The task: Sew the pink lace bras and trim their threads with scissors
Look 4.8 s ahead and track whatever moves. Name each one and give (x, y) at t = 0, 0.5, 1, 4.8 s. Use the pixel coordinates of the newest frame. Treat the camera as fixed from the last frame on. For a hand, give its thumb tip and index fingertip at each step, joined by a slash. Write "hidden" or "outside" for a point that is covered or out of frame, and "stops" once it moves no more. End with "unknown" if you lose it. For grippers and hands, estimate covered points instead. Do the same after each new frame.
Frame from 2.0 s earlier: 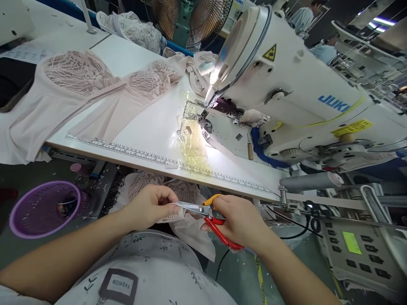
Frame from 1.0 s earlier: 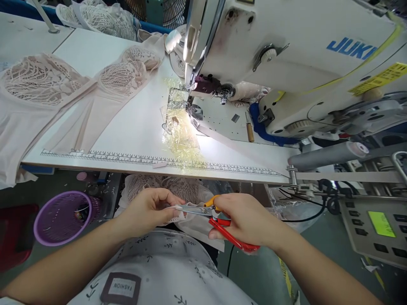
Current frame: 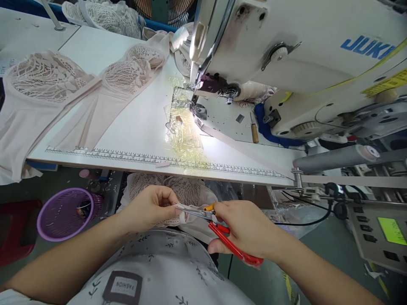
scissors with red and yellow handles: (213, 219) (213, 220) (198, 214) (145, 255)
pink lace bra: (191, 225) (191, 226) (177, 216) (135, 273)
left hand: (185, 215)/(177, 212) (185, 216)/(175, 215) (176, 200)/(168, 200) (139, 253)/(153, 238)
right hand: (203, 251)/(225, 227) (202, 239)/(227, 231) (187, 222)/(198, 218) (160, 255)/(164, 256)

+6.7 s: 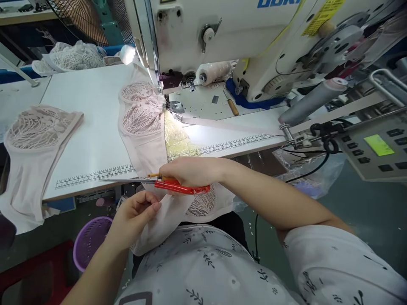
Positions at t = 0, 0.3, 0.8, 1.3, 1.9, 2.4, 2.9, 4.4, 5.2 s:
scissors with red and yellow handles: (155, 181) (153, 183) (186, 175) (195, 215) (190, 213) (211, 207) (230, 203) hidden (283, 198)
pink lace bra: (169, 216) (171, 216) (166, 220) (161, 221) (164, 220) (183, 223) (177, 226) (190, 217) (199, 216)
left hand: (160, 202)/(155, 209) (161, 200)/(155, 209) (165, 198)/(164, 204) (162, 198)/(161, 205) (164, 200)/(161, 208) (179, 218)/(184, 216) (157, 220)/(162, 219) (165, 219)/(163, 224) (169, 226)/(174, 228)
right hand: (175, 188)/(176, 186) (174, 189)/(175, 186) (173, 199)/(181, 184) (190, 237)/(208, 219) (180, 235)/(201, 218) (192, 224)/(203, 215) (213, 209)/(216, 214) unknown

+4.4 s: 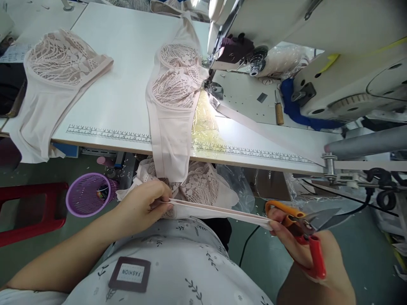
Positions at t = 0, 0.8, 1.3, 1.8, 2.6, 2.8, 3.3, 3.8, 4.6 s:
scissors with red and yellow handles: hidden (303, 229) (269, 223) (250, 206) (221, 181) (179, 188) (184, 193) (196, 201) (215, 201)
pink lace bra: (194, 209) (203, 211) (189, 209) (178, 211) (184, 195) (166, 199) (166, 204) (165, 207) (171, 206)
left hand: (167, 201)/(164, 205) (170, 209)/(174, 213) (156, 203)/(159, 212) (165, 221)/(162, 230) (175, 185)/(171, 188) (173, 190)/(170, 195) (172, 196)/(169, 201) (152, 196)/(149, 196) (148, 184)/(143, 183)

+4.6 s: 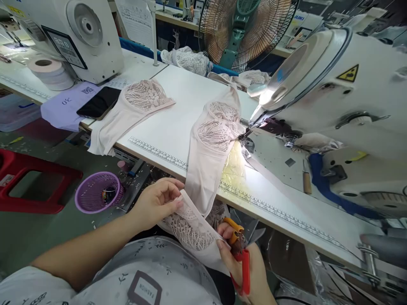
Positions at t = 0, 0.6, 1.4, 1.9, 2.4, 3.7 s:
scissors with red and yellow handles: (239, 246) (241, 253) (221, 256) (242, 240) (293, 213) (293, 160)
pink lace bra: (193, 233) (193, 231) (170, 235) (181, 223) (197, 186) (207, 162)
left hand: (182, 203)/(176, 200) (185, 198)/(175, 200) (163, 197)/(161, 194) (168, 180)/(164, 177) (185, 127)/(179, 123) (203, 122)/(198, 121)
right hand: (218, 238)/(225, 244) (218, 241)/(225, 245) (203, 246)/(209, 251) (227, 241)/(231, 242) (273, 211)/(277, 220) (245, 159)/(243, 160)

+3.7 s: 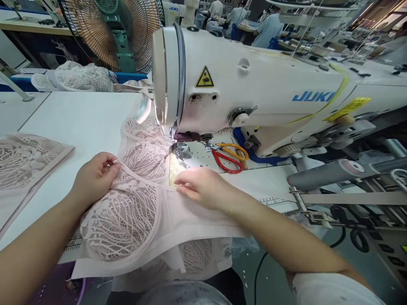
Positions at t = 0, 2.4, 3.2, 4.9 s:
pink lace bra: (146, 216) (126, 264) (141, 225) (143, 249)
left hand: (120, 166)/(115, 164) (69, 198)/(64, 188) (116, 173)/(112, 173) (78, 190)/(72, 184)
right hand: (183, 184)/(182, 186) (242, 218)/(241, 217) (180, 220)/(172, 197) (201, 201)/(201, 204)

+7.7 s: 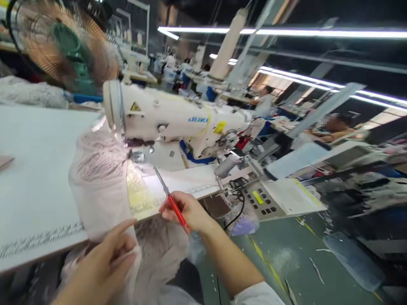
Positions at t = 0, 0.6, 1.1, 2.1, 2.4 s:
scissors with red and yellow handles: (170, 197) (163, 232) (161, 256) (157, 270) (159, 268)
pink lace bra: (137, 267) (139, 286) (132, 292) (125, 299) (126, 296)
left hand: (135, 252)/(140, 224) (140, 256)/(146, 242) (137, 257)/(127, 271) (135, 261)/(120, 267) (136, 262)/(120, 269)
right hand: (160, 209)/(165, 207) (146, 251)/(154, 242) (161, 278)/(157, 266) (153, 295)/(169, 275) (149, 290)/(169, 277)

